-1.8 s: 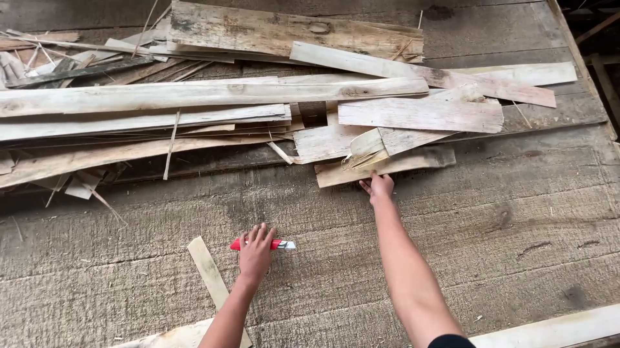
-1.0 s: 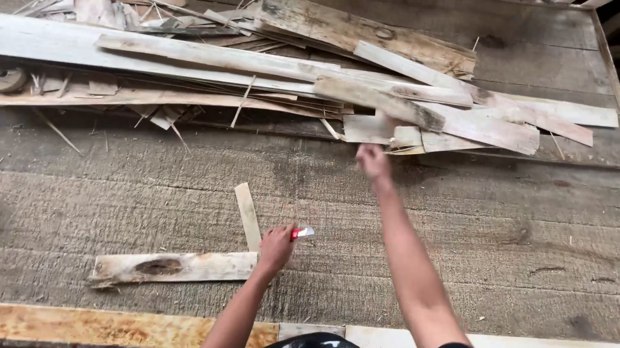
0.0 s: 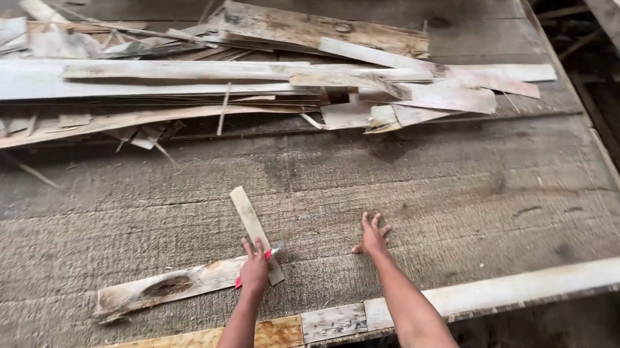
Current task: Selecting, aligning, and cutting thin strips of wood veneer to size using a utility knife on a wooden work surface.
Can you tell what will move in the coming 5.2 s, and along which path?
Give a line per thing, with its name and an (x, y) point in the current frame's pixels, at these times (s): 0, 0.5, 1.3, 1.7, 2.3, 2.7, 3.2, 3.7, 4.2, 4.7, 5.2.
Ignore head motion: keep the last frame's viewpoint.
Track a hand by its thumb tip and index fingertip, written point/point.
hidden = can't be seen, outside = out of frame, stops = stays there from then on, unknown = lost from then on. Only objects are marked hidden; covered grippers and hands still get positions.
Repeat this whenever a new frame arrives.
red utility knife: (258, 267) (257, 266) (353, 186) (359, 170) stops
short brown veneer strip with dark stained end: (351, 83) (351, 83) (351, 83) (351, 83) (348, 47) (364, 39) stops
wide pinkish-white veneer piece: (436, 98) (436, 98) (436, 98) (436, 98) (436, 98) (428, 98) (438, 87) (438, 80) (441, 70) (449, 59) (449, 59)
very long grey-white veneer strip: (247, 71) (247, 71) (247, 71) (247, 71) (247, 71) (247, 71) (247, 71) (247, 71) (247, 71) (247, 71) (255, 82)
left hand: (256, 266)/(256, 237) (261, 261)/(252, 240) (354, 187)/(359, 172) (358, 174)/(366, 157) (366, 169)/(365, 153) (369, 165)/(364, 155) stops
right hand: (359, 249)/(366, 211) (362, 251)/(371, 213) (413, 200)/(414, 203) (413, 113)/(413, 107) (407, 83)/(410, 71) (416, 111)/(409, 101) (424, 99)/(421, 96) (425, 101)/(422, 101) (409, 98)/(402, 90) (396, 80)/(385, 67) (399, 93)/(389, 75)

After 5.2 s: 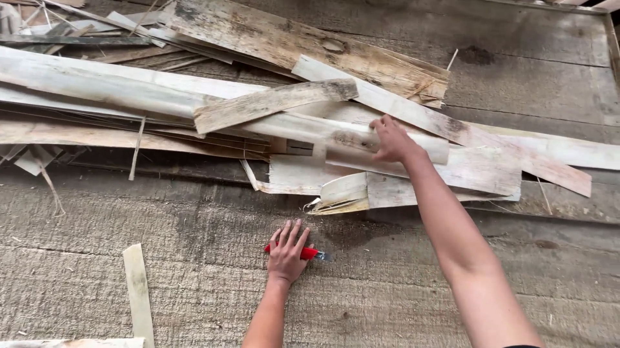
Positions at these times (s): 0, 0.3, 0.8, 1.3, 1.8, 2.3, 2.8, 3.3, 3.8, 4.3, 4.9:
red utility knife: (297, 252) (297, 252) (298, 251) (300, 253) (300, 253) (299, 254) (300, 253) (301, 253) (299, 253) (298, 251) (298, 290)
wide pinkish-white veneer piece: (441, 167) (441, 167) (426, 161) (427, 160) (425, 165) stops
very long grey-white veneer strip: (192, 103) (189, 125) stops
long veneer strip with pink end and dark knot: (444, 127) (444, 127) (444, 127) (444, 127) (444, 120) (444, 132) (445, 131) (448, 124) (455, 95) (410, 109) (383, 251)
long cream veneer strip: (552, 148) (552, 148) (552, 148) (552, 148) (552, 148) (552, 148) (552, 148) (487, 131) (477, 103) (436, 105) (402, 237)
medium pink-and-white veneer strip: hidden hidden hidden hidden hidden hidden hidden hidden hidden (469, 126) (459, 249)
left hand: (313, 244)/(309, 230) (313, 244)/(309, 230) (313, 244)/(310, 230) (313, 246)/(310, 230) (306, 252)/(310, 229) (310, 249)/(310, 232) (307, 249)/(311, 230) (311, 248)/(311, 232) (311, 251)/(310, 232) (311, 250)/(310, 229) (303, 292)/(308, 283)
right hand: (376, 160)/(371, 129) (363, 157)/(368, 147) (362, 159)/(374, 145) (403, 130)/(402, 127) (426, 132)/(424, 107) (411, 139)/(424, 111) (429, 138)/(424, 113) (419, 134)/(435, 114) (420, 95)/(449, 72) (382, 126)/(389, 99) (349, 268)/(346, 232)

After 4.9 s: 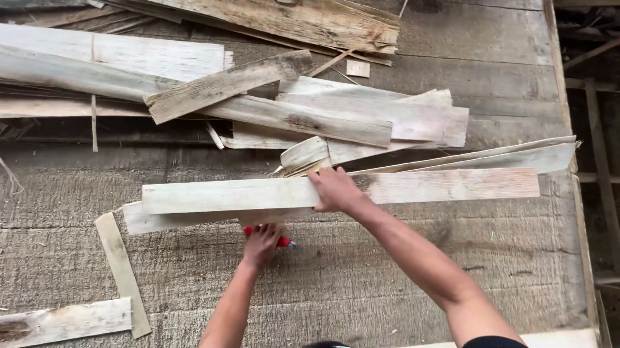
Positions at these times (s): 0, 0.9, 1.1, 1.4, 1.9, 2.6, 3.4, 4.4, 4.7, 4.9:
red utility knife: (273, 239) (289, 250) (293, 243) (295, 243) (294, 242) (284, 228) (284, 227) (175, 321) (116, 343) (92, 339)
long veneer strip with pink end and dark knot: (344, 190) (321, 238) (319, 240) (324, 242) stops
long cream veneer strip: (363, 180) (333, 230) stops
medium pink-and-white veneer strip: (407, 179) (364, 263) stops
thin wood splinter: hidden hidden (419, 260) (404, 291) (377, 208) (336, 113) stops
frayed bundle of veneer offcuts: (347, 151) (347, 151) (347, 151) (347, 151) (347, 151) (344, 148) (355, 115) stops
short veneer piece with large dark knot: (53, 323) (53, 323) (53, 323) (53, 323) (53, 323) (53, 323) (53, 323) (53, 323) (53, 323) (35, 315)
left hand: (278, 240)/(282, 232) (289, 258)/(305, 226) (302, 260)/(306, 221) (307, 260)/(311, 225) (303, 252)/(308, 227) (293, 224)/(292, 223) (289, 223)/(290, 222) (182, 317)/(182, 310) (129, 333)/(119, 311) (111, 342)/(97, 308)
right hand: (315, 210)/(311, 179) (394, 247)/(399, 241) (408, 273)/(415, 273) (403, 282)/(403, 282) (378, 220)/(376, 217) (346, 136)/(356, 146) (343, 196)/(344, 192) (322, 290)/(325, 265) (290, 317)/(301, 281) (286, 320)/(300, 279)

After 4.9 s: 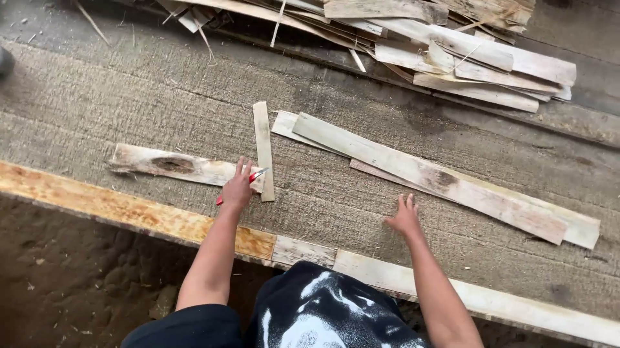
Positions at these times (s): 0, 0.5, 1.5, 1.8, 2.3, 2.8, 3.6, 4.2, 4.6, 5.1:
red utility knife: (242, 187) (244, 184) (347, 226) (351, 226) (359, 215) (371, 195) (356, 206) stops
long veneer strip with pink end and dark knot: (426, 174) (426, 174) (419, 177) (418, 178) (440, 178) (419, 209) (399, 209) (403, 220) stops
short veneer piece with large dark knot: (188, 168) (190, 172) (200, 176) stops
left hand: (253, 194)/(250, 165) (262, 195)/(260, 169) (358, 234)/(353, 200) (366, 236)/(355, 201) (368, 213)/(367, 198) (384, 194)/(384, 188) (364, 212)/(370, 188) (366, 208)/(362, 202) (366, 219)/(369, 198) (360, 212)/(365, 200)
right hand: (382, 224)/(399, 196) (379, 216)/(398, 197) (464, 214)/(474, 189) (467, 212)/(469, 191) (492, 199)/(482, 194) (482, 226)/(477, 223) (446, 237)/(453, 215) (457, 234)/(457, 232) (452, 245)/(454, 225) (451, 225)/(450, 222)

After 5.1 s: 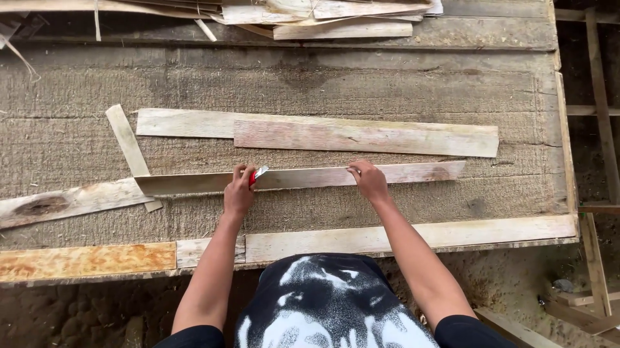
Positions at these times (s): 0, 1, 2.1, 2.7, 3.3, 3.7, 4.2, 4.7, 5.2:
red utility knife: (251, 180) (249, 162) (231, 110) (261, 93) (275, 80) (283, 73) (289, 67) (284, 118) (282, 147)
long veneer strip with pink end and dark knot: (304, 178) (310, 172) (362, 95) (394, 71) (409, 65) (412, 61) (420, 58) stops
left hand: (255, 185)/(254, 171) (263, 168)/(262, 166) (235, 117)/(233, 110) (269, 89)/(272, 82) (282, 81)/(287, 74) (288, 77)/(293, 69) (296, 73)/(301, 66) (289, 118)/(291, 112) (288, 153)/(294, 129)
right hand: (347, 170)/(348, 167) (347, 176)/(345, 157) (362, 104)/(354, 77) (380, 76)/(378, 63) (360, 87)/(366, 70) (373, 69)/(388, 57) (383, 67)/(398, 55) (348, 123)/(348, 103) (352, 153)/(351, 128)

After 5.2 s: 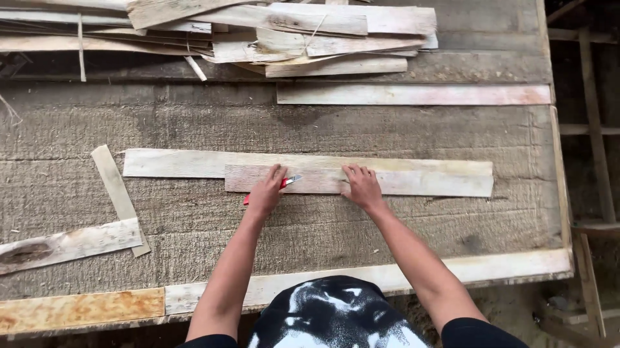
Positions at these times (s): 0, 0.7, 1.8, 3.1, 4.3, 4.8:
red utility knife: (272, 189) (268, 229) (264, 249) (118, 243) (131, 221) (115, 210)
long cream veneer strip: (309, 163) (309, 163) (332, 173) (174, 208) (170, 191) (151, 184)
medium pink-and-white veneer strip: (358, 182) (367, 223) (364, 227) stops
left hand: (278, 195)/(284, 171) (281, 234)/(279, 213) (270, 253)/(273, 231) (110, 217)/(112, 226) (128, 205)/(127, 203) (111, 194)/(106, 191)
right hand: (343, 194)/(343, 169) (349, 219)/(353, 194) (368, 176)/(372, 169) (251, 233)/(237, 209) (181, 220)/(181, 191) (167, 214)/(150, 187)

